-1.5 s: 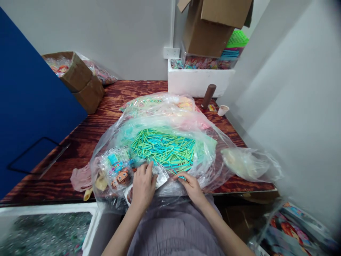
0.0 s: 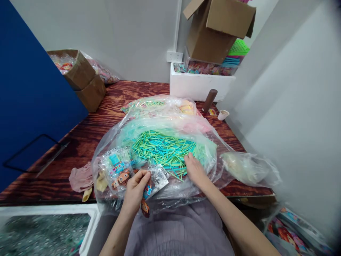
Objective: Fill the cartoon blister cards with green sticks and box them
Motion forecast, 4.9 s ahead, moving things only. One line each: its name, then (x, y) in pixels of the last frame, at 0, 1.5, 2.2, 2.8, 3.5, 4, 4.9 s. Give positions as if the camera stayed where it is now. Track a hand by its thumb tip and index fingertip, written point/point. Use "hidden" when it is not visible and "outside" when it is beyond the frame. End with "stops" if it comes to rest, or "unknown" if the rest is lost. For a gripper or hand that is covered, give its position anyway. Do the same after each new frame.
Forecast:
cartoon monkey packet: (147, 193) (147, 197) (148, 198) (155, 193) (155, 191) (155, 193) (145, 198)
bunch of teal sticks: hidden (178, 179) (179, 175) (177, 183) (176, 183) (185, 213) (165, 214)
left hand: (150, 174)/(150, 178) (150, 175)/(150, 179) (152, 177)/(152, 180) (157, 174)/(154, 177) (155, 173)/(153, 177) (155, 175)/(152, 177) (145, 178)/(144, 181)
right hand: (190, 164)/(185, 164) (174, 179)/(171, 180) (175, 177)/(173, 178) (172, 178)/(170, 179) (171, 179)/(173, 182) (189, 217)/(185, 220) (167, 219)/(163, 219)

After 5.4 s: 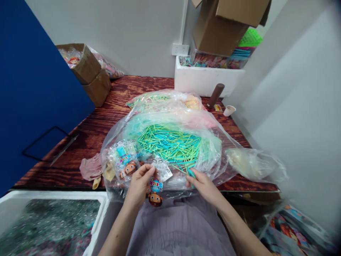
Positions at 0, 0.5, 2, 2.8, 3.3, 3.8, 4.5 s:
cartoon monkey packet: (156, 186) (155, 186) (158, 185) (152, 197) (149, 208) (145, 221) (170, 187)
bunch of teal sticks: (191, 174) (182, 158) (186, 173) (187, 172) (187, 170) (187, 173) (190, 152)
left hand: (156, 168)/(154, 172) (155, 166)/(154, 171) (160, 169)/(157, 177) (156, 177)/(155, 186) unknown
right hand: (187, 177)/(188, 184) (179, 160)/(180, 161) (181, 173)/(176, 174) (182, 172)/(178, 173) (183, 171)/(180, 171) (183, 173)/(180, 172) (193, 146)/(187, 147)

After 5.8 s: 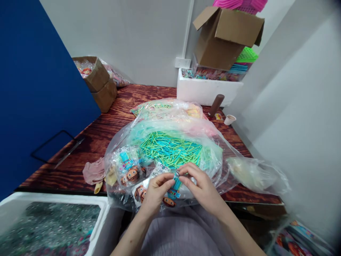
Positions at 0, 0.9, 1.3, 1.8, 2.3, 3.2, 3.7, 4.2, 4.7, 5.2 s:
cartoon monkey packet: (173, 191) (172, 191) (177, 189) (159, 186) (129, 161) (134, 159) (126, 165) stops
bunch of teal sticks: (177, 182) (174, 182) (177, 177) (161, 175) (122, 156) (125, 154) (120, 159) stops
bunch of green and teal sticks: hidden hidden hidden hidden hidden hidden hidden (187, 166) (185, 168) (182, 172)
left hand: (175, 181)/(175, 178) (172, 176)/(174, 175) (178, 185)/(181, 178) (162, 178)/(163, 176) (127, 158)/(117, 150) (137, 163)/(126, 150) (148, 168)/(142, 156) (176, 170)/(173, 156) (180, 165)/(173, 150) (179, 176)/(181, 161)
right hand: (180, 177)/(178, 178) (181, 179)/(176, 176) (185, 168)/(183, 163) (178, 171)/(177, 165) (184, 176)/(182, 176) (201, 152)/(195, 153) (200, 153)/(196, 155) (184, 166)/(186, 171) (181, 170)/(181, 174) (182, 176)/(177, 172)

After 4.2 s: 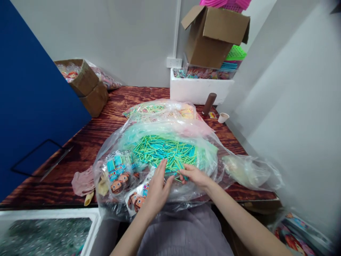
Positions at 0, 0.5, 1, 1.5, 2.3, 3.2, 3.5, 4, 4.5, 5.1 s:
cartoon monkey packet: (145, 191) (145, 191) (145, 191) (145, 191) (152, 189) (148, 188) (145, 186) (160, 195) (162, 197) (163, 193)
bunch of green and teal sticks: (182, 169) (179, 172) (177, 176) (183, 182) (185, 183) (185, 184) (184, 186) (192, 165) (179, 171) (178, 165)
left hand: (170, 175)/(166, 160) (174, 168)/(167, 154) (173, 180)/(175, 165) (153, 180)/(152, 172) (144, 178)/(148, 166) (146, 174)/(150, 173) (142, 170)/(142, 172) (164, 182)/(167, 184) (167, 183)/(170, 184) (167, 181)/(171, 179)
right hand: (178, 169)/(181, 174) (174, 175)/(175, 178) (177, 180)/(171, 176) (180, 183)/(177, 185) (181, 183)/(177, 184) (180, 184)/(176, 185) (180, 185)/(176, 186) (192, 162)/(189, 162) (177, 167)/(173, 168) (174, 162)/(170, 166)

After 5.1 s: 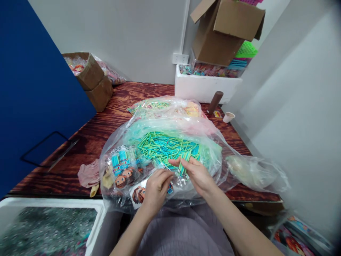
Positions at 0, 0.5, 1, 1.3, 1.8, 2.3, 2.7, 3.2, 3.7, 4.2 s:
cartoon monkey packet: (169, 188) (172, 183) (164, 199) (127, 165) (127, 163) (123, 166) stops
cartoon monkey packet: (146, 188) (146, 188) (146, 188) (146, 188) (146, 188) (146, 188) (146, 188) (146, 188) (161, 182) (164, 182)
bunch of green and teal sticks: (184, 162) (177, 172) (166, 185) (126, 156) (126, 154) (122, 157) (119, 159) stops
bunch of green and teal sticks: hidden hidden hidden hidden hidden hidden (183, 166) (188, 178) stops
left hand: (171, 177)/(176, 176) (172, 172)/(175, 171) (165, 174)/(165, 168) (123, 151)/(120, 146) (123, 153)/(116, 146) (144, 163)/(142, 155) (176, 170)/(174, 155) (162, 179)/(160, 170) (159, 177)/(158, 170) (156, 173)/(159, 174)
right hand: (180, 159)/(176, 162) (182, 161)/(177, 162) (169, 172)/(164, 169) (186, 160)/(182, 161) (198, 152)/(194, 154) (193, 152)/(192, 154) (180, 168)/(179, 171) (184, 179)/(181, 181) stops

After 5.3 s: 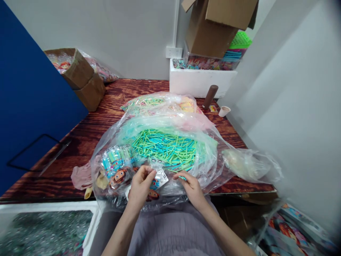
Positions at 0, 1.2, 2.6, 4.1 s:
cartoon monkey packet: (155, 185) (140, 190) (158, 200) (146, 171)
bunch of green and teal sticks: (182, 178) hidden (182, 158) (159, 163)
left hand: (156, 170)/(153, 174) (151, 172)/(150, 177) (166, 181)/(168, 182) (153, 164)/(151, 160)
right hand: (179, 178)/(174, 180) (181, 172)/(175, 171) (186, 149)/(184, 150) (171, 179)/(168, 183)

